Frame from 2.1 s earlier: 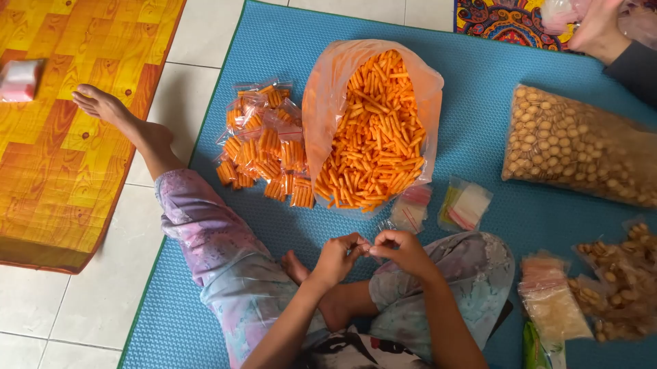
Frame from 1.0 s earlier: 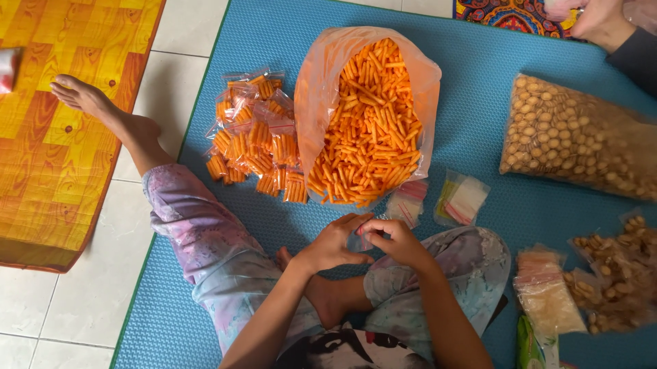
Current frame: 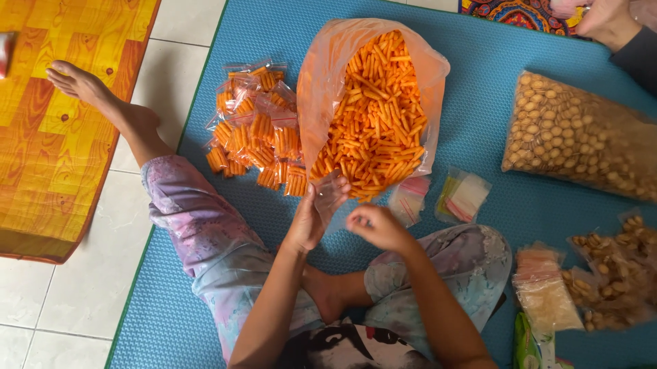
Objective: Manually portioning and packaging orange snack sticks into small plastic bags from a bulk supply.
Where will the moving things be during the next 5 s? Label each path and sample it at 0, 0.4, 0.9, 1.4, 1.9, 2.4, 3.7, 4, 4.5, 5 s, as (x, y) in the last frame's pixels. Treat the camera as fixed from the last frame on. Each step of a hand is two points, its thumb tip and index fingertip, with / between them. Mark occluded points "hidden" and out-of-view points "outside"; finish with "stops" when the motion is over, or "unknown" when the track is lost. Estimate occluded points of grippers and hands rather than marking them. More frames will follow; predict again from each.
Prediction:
small clear zip bag: (328, 199) (315, 201) (327, 207) (343, 210) (346, 209) (329, 209) (342, 206) (341, 208) (330, 210) (334, 210)
orange snack stick: hidden hidden (375, 158) (353, 209) (347, 220) (331, 221) (342, 221) stops
orange snack stick: hidden hidden hidden hidden hidden hidden (340, 209) (337, 219) (327, 221) (330, 220)
left hand: (311, 181)/(340, 175) (292, 178)/(335, 179) (322, 184)/(351, 188) (352, 188)/(370, 199) (353, 183)/(371, 194) (320, 183)/(344, 190) (330, 178)/(357, 187) (332, 176)/(359, 182) (317, 182)/(345, 189) (320, 182)/(349, 187)
right hand: (348, 227)/(347, 223) (393, 161)/(391, 157) (385, 151)/(385, 147) (363, 193)/(358, 192) (357, 187)/(354, 202) (393, 161)/(394, 153) (341, 176)/(338, 184) (340, 173)/(337, 190) (375, 149)/(375, 143) (365, 151)/(366, 143)

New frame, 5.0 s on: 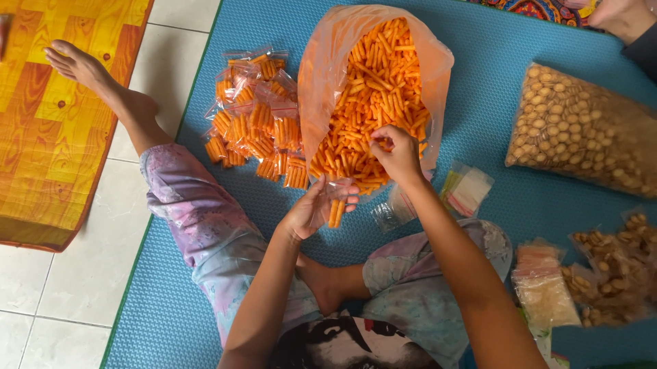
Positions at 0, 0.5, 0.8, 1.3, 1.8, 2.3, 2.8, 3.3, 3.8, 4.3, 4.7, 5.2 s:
small clear zip bag: (337, 204) (345, 205) (344, 204) (329, 208) (327, 206) (343, 202) (343, 202) (323, 198) (327, 201) (342, 206) stops
orange snack stick: hidden (340, 198) (337, 215) hidden hidden hidden hidden hidden hidden hidden hidden hidden
left hand: (323, 175)/(352, 181) (335, 175)/(366, 186) (334, 171)/(364, 178) (318, 179)/(348, 187) (313, 177)/(345, 185) (327, 172)/(362, 181) (330, 170)/(364, 179) (303, 168)/(340, 176) (310, 171)/(347, 176) (329, 174)/(364, 184) stops
right hand: (370, 144)/(372, 136) (346, 183)/(347, 179) (350, 160)/(350, 189) (379, 126)/(378, 121) (374, 119)/(377, 106) (343, 174)/(344, 166) (340, 159)/(340, 180) (373, 168)/(377, 167) (375, 156)/(373, 149) (342, 173)/(344, 175) (351, 154)/(337, 160) (337, 185)/(335, 187)

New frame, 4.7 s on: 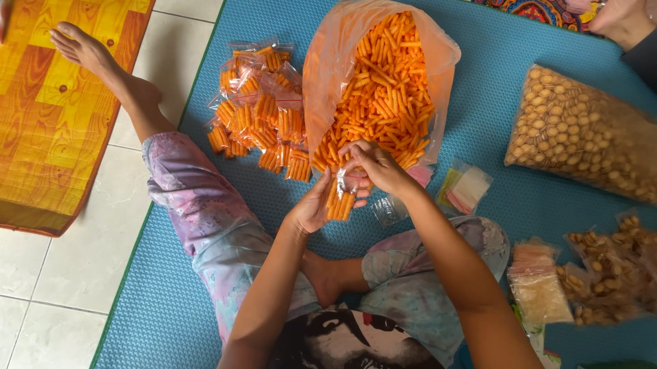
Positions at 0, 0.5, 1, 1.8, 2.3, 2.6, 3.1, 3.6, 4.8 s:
small clear zip bag: (342, 196) (342, 197) (342, 200) (322, 190) (319, 190) (332, 196) (349, 205) (351, 210) (331, 187)
orange snack stick: hidden hidden hidden hidden hidden (366, 158) (350, 186) (343, 201) hidden
left hand: (329, 165)/(364, 175) (333, 167)/(362, 176) (328, 166)/(362, 179) (304, 159)/(342, 164) (301, 157)/(342, 165) (320, 163)/(359, 175) (344, 170)/(378, 181) (343, 172)/(377, 186) (312, 153)/(355, 165)
right hand: (355, 146)/(340, 153) (340, 177)/(338, 180) (338, 186)/(336, 186) (373, 187)/(375, 176) (367, 189)/(369, 187) (374, 164)/(374, 156) (358, 173)/(360, 169) (353, 179)/(350, 185) (369, 169)/(371, 165)

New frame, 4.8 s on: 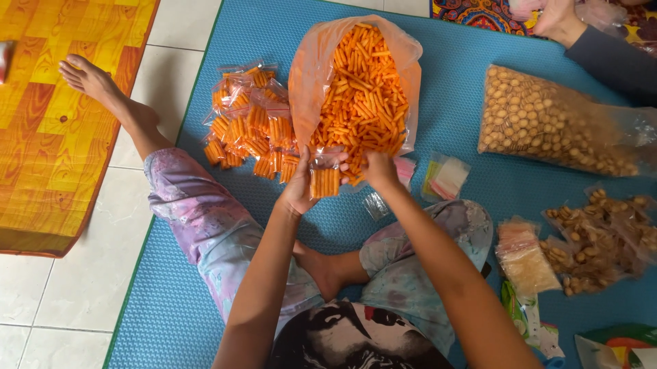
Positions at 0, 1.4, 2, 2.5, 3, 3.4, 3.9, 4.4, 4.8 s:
small clear zip bag: (325, 175) (346, 191) (344, 191) (329, 187) (326, 189) (332, 192) (336, 195) stops
orange snack stick: hidden hidden hidden hidden hidden (351, 150) (345, 180) (344, 185) hidden
left hand: (306, 145)/(345, 155) (339, 155)/(370, 171) (338, 155)/(367, 171) (314, 155)/(349, 166) (310, 156)/(347, 165) (319, 160)/(353, 170) (331, 163)/(360, 175) stops
right hand: (359, 164)/(360, 161) (356, 168)/(356, 167) (349, 161)/(353, 173) (358, 151)/(361, 153) (362, 173)/(365, 172) (355, 145)/(354, 141) (346, 172)/(343, 170) (347, 167)/(345, 169) (341, 173)/(343, 186)

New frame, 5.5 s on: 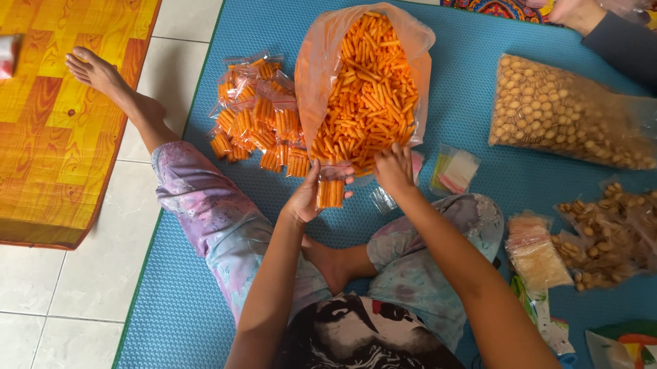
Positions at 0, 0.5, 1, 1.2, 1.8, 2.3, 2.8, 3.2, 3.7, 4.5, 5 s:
small clear zip bag: (331, 187) (333, 187) (344, 193) (345, 194) (348, 192) (339, 191) (324, 186) (328, 188) (340, 191) (348, 195) (348, 193)
orange snack stick: hidden hidden (353, 164) (349, 178) hidden hidden hidden hidden hidden hidden hidden
orange snack stick: hidden hidden hidden hidden hidden hidden hidden (350, 139) (339, 177) hidden hidden
left hand: (317, 156)/(351, 165) (320, 156)/(355, 165) (336, 159)/(368, 172) (338, 159)/(370, 174) (340, 157)/(371, 170) (327, 159)/(361, 170) (306, 157)/(340, 162) (312, 158)/(346, 164) (331, 159)/(361, 170) (341, 162)/(368, 173) (336, 160)/(369, 172)
right hand: (374, 166)/(378, 161) (382, 155)/(386, 156) (357, 158)/(356, 152) (353, 168)/(352, 162) (349, 159)/(350, 174) (357, 141)/(351, 147) (365, 151)/(368, 151) (356, 133)/(356, 127) (342, 163)/(340, 159) (346, 175)/(351, 175) (347, 167)/(358, 177)

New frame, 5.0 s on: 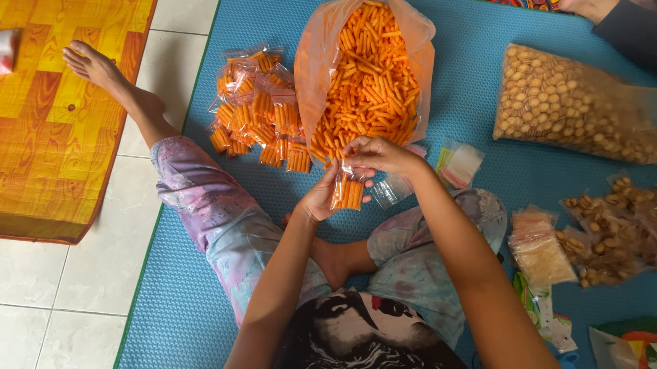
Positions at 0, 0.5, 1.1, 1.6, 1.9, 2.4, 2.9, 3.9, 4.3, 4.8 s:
small clear zip bag: (349, 189) (351, 192) (359, 208) (355, 208) (346, 200) (354, 203) (360, 193) stops
left hand: (337, 154)/(370, 166) (339, 156)/(372, 166) (349, 174)/(380, 193) (351, 172)/(368, 197) (339, 165)/(364, 185) (373, 196)/(372, 191) (373, 187)/(372, 174) (375, 179)/(372, 177) (377, 183)/(374, 179) (360, 178)/(358, 178)
right hand: (347, 162)/(358, 172) (349, 186)/(347, 178) (355, 202)/(361, 199) (352, 199)/(357, 194) (345, 191)/(352, 185) (355, 187)/(372, 187) (375, 176)/(376, 167) (372, 183)/(374, 186) (374, 184)/(378, 188) (375, 186)/(379, 190)

